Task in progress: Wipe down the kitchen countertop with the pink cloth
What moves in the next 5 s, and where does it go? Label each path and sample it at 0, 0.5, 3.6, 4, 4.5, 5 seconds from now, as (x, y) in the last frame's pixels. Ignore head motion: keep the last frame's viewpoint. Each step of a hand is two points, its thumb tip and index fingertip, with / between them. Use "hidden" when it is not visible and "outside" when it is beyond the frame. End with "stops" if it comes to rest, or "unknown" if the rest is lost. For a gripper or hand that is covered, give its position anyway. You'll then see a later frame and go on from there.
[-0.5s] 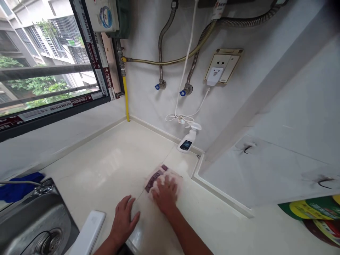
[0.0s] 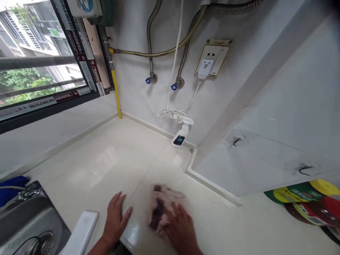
pink cloth with purple band: (166, 209) (157, 186) (113, 187) (129, 210) (141, 203) (160, 211)
left hand: (127, 209)/(125, 196) (130, 211)/(127, 198) (126, 194)/(121, 184) (129, 239)/(133, 217) (158, 226)/(152, 205) outside/(109, 241)
right hand: (167, 227)/(166, 212) (149, 197)/(151, 189) (185, 196)/(188, 190) (184, 197)/(189, 191) (173, 199)/(175, 191) (155, 233)/(155, 215)

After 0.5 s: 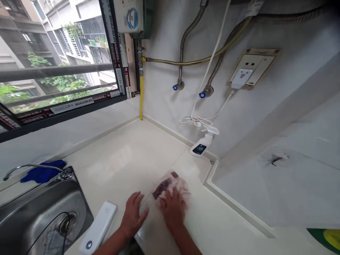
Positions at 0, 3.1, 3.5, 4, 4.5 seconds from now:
pink cloth with purple band: (172, 191) (130, 183) (143, 209) (156, 205) (174, 217)
left hand: (145, 210)/(143, 197) (142, 193)/(137, 182) (141, 238)/(146, 217) (171, 233)/(166, 210) (122, 254)/(125, 233)
right hand: (164, 201)/(166, 193) (201, 209)/(206, 203) (201, 209)/(206, 204) (189, 208)/(191, 201) (167, 239)/(169, 221)

